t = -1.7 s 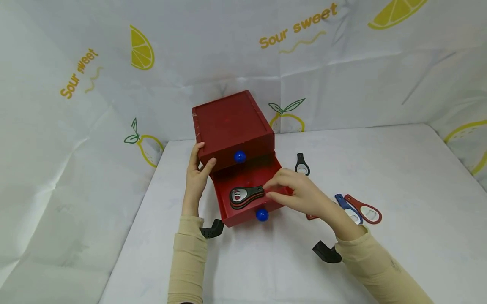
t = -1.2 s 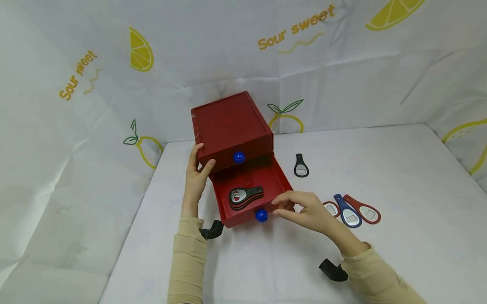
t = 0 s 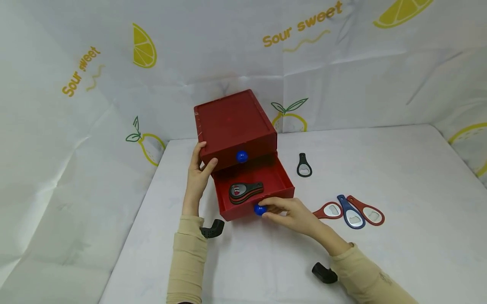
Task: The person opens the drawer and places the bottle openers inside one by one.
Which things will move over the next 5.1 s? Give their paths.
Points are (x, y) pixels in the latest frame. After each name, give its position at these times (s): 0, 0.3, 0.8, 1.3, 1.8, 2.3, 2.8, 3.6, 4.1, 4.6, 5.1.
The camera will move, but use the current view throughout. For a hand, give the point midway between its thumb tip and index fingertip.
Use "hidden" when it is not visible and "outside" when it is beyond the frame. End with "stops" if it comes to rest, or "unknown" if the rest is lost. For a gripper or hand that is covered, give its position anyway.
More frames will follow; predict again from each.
red drawer with blue knob: (253, 195) (251, 187) (246, 177) (244, 172) stops
red drawer with blue knob: hidden hidden hidden (245, 184) (245, 184) (245, 184) (245, 183) (247, 186) (251, 193) (253, 198) (256, 201)
right hand: (268, 213) (262, 201) (255, 181) (253, 174) (252, 176) (255, 188) (255, 186) (256, 189) (261, 203) (266, 219) (271, 228)

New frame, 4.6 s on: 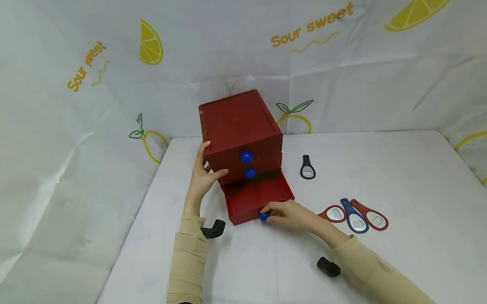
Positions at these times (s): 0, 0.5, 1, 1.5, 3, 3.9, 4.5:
red bottle opener: (331, 215) (331, 215) (331, 215) (331, 215) (328, 201) (264, 195) (255, 199)
right hand: (270, 220) (274, 230) (295, 219) (329, 207) (337, 203) (273, 197) (261, 201)

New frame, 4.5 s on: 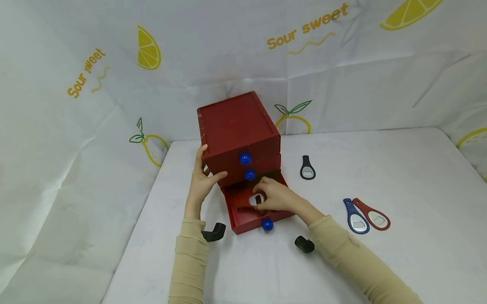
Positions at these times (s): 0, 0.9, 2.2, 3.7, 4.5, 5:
red bottle opener: (253, 201) (250, 210) stops
right hand: (260, 202) (260, 210) (323, 188) (377, 216) (381, 223) (380, 215)

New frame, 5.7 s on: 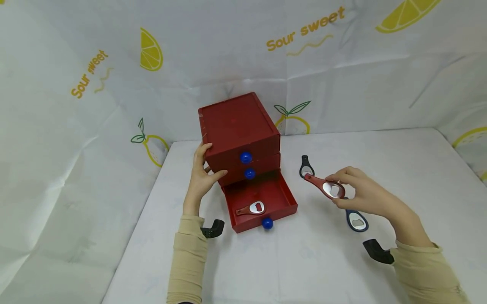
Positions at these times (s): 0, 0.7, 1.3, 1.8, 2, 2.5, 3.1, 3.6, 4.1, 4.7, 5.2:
red bottle opener: (326, 187) (271, 189) (259, 201) stops
black bottle opener: (306, 167) (306, 167) (306, 167) (306, 167) (306, 167) (306, 167) (306, 167) (307, 168) (307, 168) (312, 167) (302, 178)
right hand: (338, 193) (279, 197) (264, 205) (264, 208) (264, 207) (275, 193) (308, 168) (314, 172) (316, 173) (320, 171) (312, 184)

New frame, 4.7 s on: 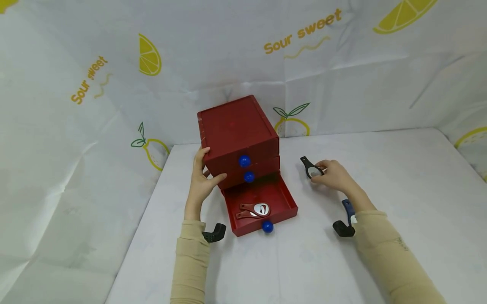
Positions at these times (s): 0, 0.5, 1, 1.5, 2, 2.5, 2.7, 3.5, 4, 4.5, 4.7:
black bottle opener: (312, 169) (301, 181) (270, 194) (256, 199) (255, 206) (256, 206) (255, 206) (248, 207) stops
right hand: (320, 173) (311, 187) (282, 198) (265, 203) (265, 209) (265, 209) (265, 208) (280, 195) (323, 193) (352, 210) (360, 216)

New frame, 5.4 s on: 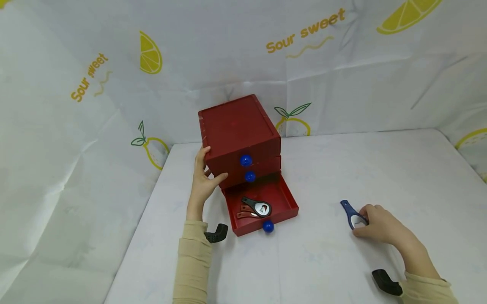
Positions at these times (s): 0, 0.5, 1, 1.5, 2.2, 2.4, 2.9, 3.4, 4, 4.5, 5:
red drawer with blue knob: (259, 205) (259, 205) (259, 205) (259, 205) (259, 205) (259, 205) (259, 205) (259, 205) (260, 206) (256, 200) (253, 190)
blue bottle opener: (355, 216) (348, 208) (302, 188) (261, 195) (256, 206) (256, 207) (257, 206) (257, 206) (257, 206) (257, 206) hidden
right hand: (366, 224) (356, 217) (313, 194) (273, 199) (268, 208) (268, 207) (267, 199) (278, 219) (275, 232) (265, 218) (258, 196)

